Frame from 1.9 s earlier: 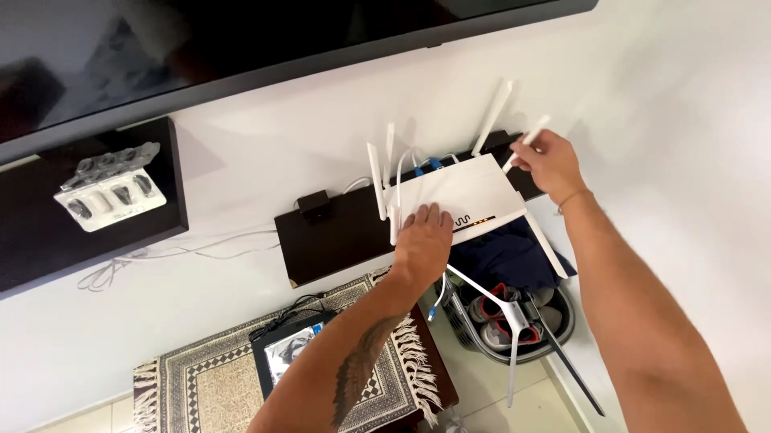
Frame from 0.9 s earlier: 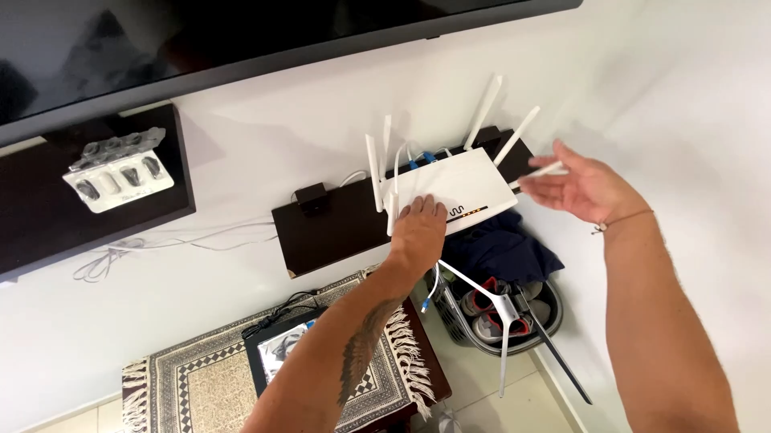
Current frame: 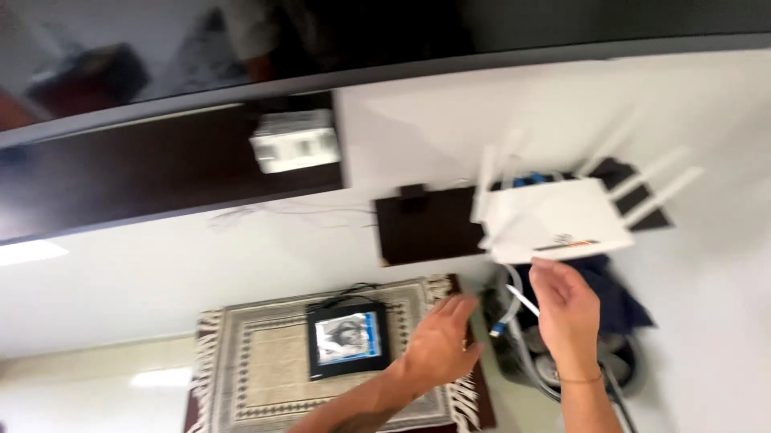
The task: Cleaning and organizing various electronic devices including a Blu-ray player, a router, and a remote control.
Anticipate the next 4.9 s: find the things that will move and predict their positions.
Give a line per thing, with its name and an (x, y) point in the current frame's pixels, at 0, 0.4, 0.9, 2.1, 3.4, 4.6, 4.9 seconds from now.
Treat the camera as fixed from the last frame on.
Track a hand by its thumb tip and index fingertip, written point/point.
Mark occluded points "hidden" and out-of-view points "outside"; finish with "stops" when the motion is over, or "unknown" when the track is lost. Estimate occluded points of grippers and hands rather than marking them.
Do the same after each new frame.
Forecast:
left hand: (477, 351)/(475, 303) (251, 314)/(217, 253) (141, 347)/(106, 283) outside outside outside outside
right hand: (534, 276)/(539, 264) (237, 281)/(246, 218) (207, 299)/(243, 251) outside outside outside outside

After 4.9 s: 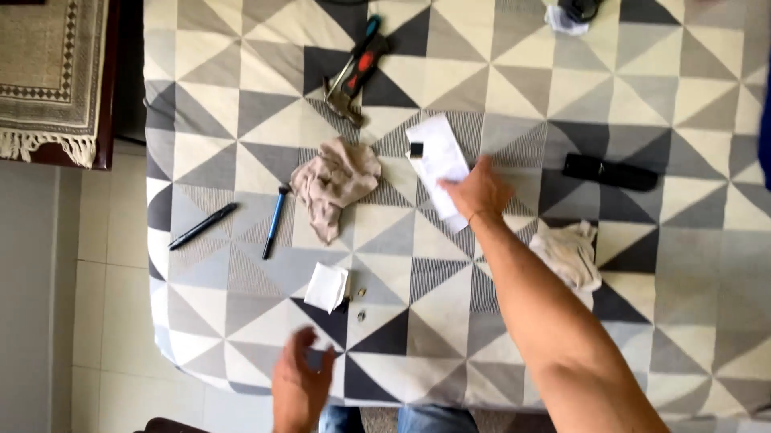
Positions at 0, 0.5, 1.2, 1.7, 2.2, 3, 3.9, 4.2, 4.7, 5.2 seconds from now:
long white printed receipts: (442, 168) (379, 365) outside outside outside outside outside outside outside outside
creased off-white paper slip: (326, 287) (326, 287) (326, 287) (331, 291) outside outside outside outside outside outside
small black and metal parts: (357, 303) (357, 303) (357, 303) (357, 303) (357, 303) (357, 303) (357, 303) (357, 303) (353, 343) (357, 348)
left hand: (333, 352)/(312, 329) (387, 334)/(391, 328) outside outside outside/(269, 424) outside outside outside outside outside
right hand: (441, 180)/(476, 163) (389, 369)/(393, 347) outside/(260, 432) (330, 295)/(345, 289) outside outside outside outside (351, 356)/(364, 313) (361, 345)/(362, 344)

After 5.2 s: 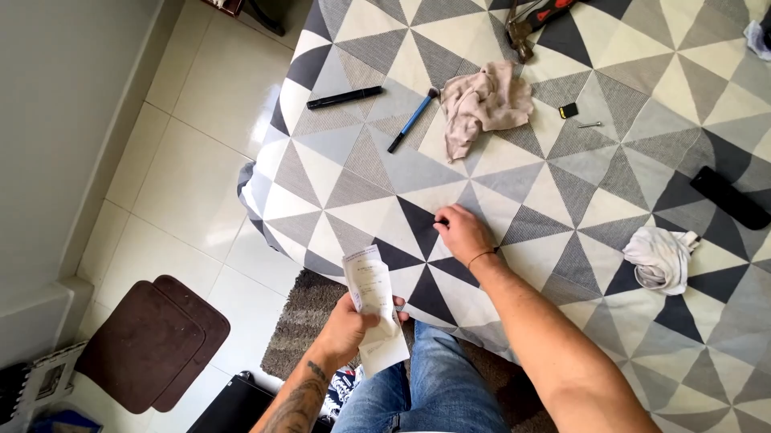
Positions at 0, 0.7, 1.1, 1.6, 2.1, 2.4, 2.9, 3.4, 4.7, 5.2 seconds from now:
long white printed receipts: (375, 309) (373, 296) (367, 291) (365, 283) (425, 259) (470, 228) (492, 215) (447, 215) (18, 176) outside
creased off-white paper slip: (378, 315) (375, 304) (369, 299) (366, 290) (422, 267) (465, 238) (485, 227) (449, 226) (26, 181) outside
small black and metal parts: (443, 221) (453, 224) (480, 235) (532, 211) (598, 182) (608, 159) hidden hidden hidden hidden
black SD card: (567, 111) (567, 111) (567, 111) (567, 111) (567, 111) (567, 111) (569, 111) (570, 102) outside outside
left hand: (376, 329)/(384, 284) (371, 316)/(383, 275) (364, 312)/(378, 274) (361, 302)/(374, 265) (411, 277)/(424, 242) (453, 253)/(462, 226) (466, 249)/(469, 225) (440, 248)/(447, 214) (39, 157)/(73, 160) outside
right hand: (438, 226)/(440, 225) (436, 229)/(456, 216) (481, 222)/(473, 216) (462, 236)/(467, 239) (627, 164)/(608, 175) (621, 135)/(610, 154) (576, 108)/(582, 106) (575, 103)/(573, 112) (27, 162)/(32, 146) outside

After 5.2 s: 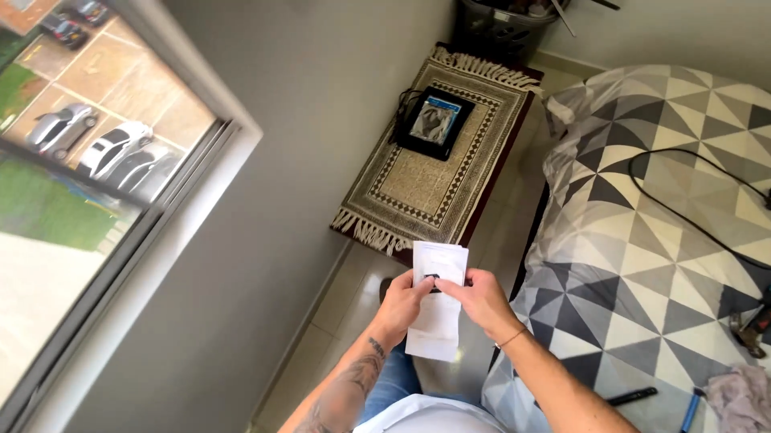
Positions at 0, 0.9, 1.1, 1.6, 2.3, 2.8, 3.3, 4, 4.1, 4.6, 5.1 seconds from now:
long white printed receipts: (436, 301) (423, 166) (424, 166) (425, 155) (433, 156) (438, 125) stops
creased off-white paper slip: (436, 306) (425, 167) (425, 167) (425, 156) (433, 157) (438, 125) stops
black SD card: (431, 283) (425, 144) (427, 142) (439, 131) stops
left hand: (437, 280)/(440, 284) (413, 170)/(409, 178) (416, 170)/(411, 177) (414, 175)/(412, 179) (410, 187)/(407, 170) (477, 195)/(476, 187) (617, 314)/(623, 302) outside outside outside outside
right hand: (433, 285)/(444, 289) (460, 195)/(466, 206) (447, 174)/(449, 181) (434, 170)/(434, 162) (444, 186)/(438, 177) (540, 179)/(545, 166) (706, 370)/(722, 363) outside outside outside outside

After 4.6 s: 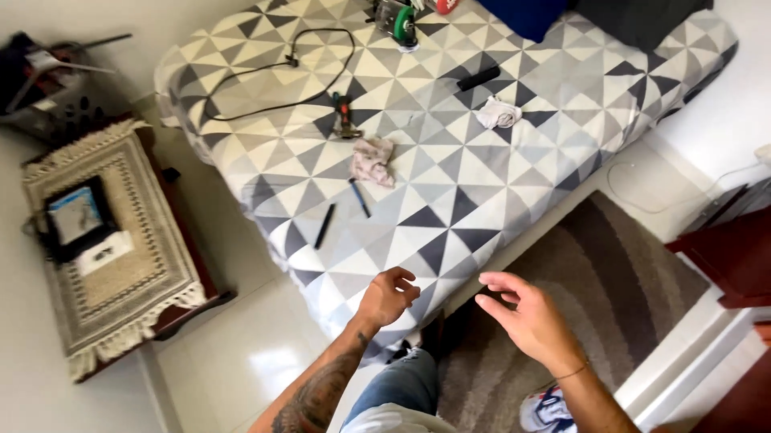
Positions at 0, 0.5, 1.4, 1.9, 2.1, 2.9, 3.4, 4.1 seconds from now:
crumpled white cloth: (498, 113) (498, 113) (445, 123) (491, 144) (486, 123) (615, 249) (537, 312) (394, 226)
black remote control: (478, 78) (478, 78) (453, 71) (577, 30) (684, 140) outside (725, 389) (414, 318)
left hand: (413, 293)/(412, 283) (455, 171)/(449, 168) (478, 263)/(461, 266) (480, 138)/(468, 135) (502, 195)/(491, 191) (644, 398)/(522, 268) (516, 347)/(441, 293) (340, 333)/(367, 289)
right hand: (480, 303)/(479, 284) (486, 152)/(488, 141) (457, 119)/(453, 112) (488, 147)/(469, 156) (506, 158)/(482, 91) (658, 245)/(639, 235) (579, 331)/(549, 324) (400, 226)/(387, 215)

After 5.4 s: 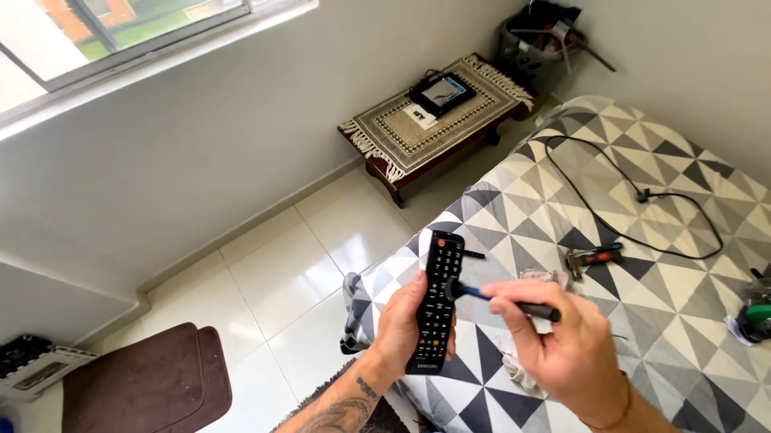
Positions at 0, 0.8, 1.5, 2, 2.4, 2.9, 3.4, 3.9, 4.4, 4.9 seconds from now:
black remote control: (436, 302) (428, 322) (433, 305) (423, 296) (411, 305) (410, 310) (430, 320) (436, 325) (439, 338) (452, 359)
small blue and black brush: (502, 301) (485, 376) outside outside outside outside outside (517, 404) (553, 366) (576, 326)
left hand: (416, 271)/(449, 296) (400, 281)/(439, 311) (407, 268)/(445, 276) (385, 260)/(439, 263) (372, 279)/(429, 250) (370, 282)/(428, 252) (387, 288)/(449, 260) (396, 293)/(456, 265) (403, 302)/(460, 296) (424, 325)/(483, 311)
right hand: (489, 308)/(508, 294) (484, 366)/(490, 364) outside outside (503, 414)/(519, 401) (491, 423)/(511, 407) (471, 432)/(499, 426) (503, 381)/(516, 367) (535, 344)/(557, 342) (566, 304)/(583, 305)

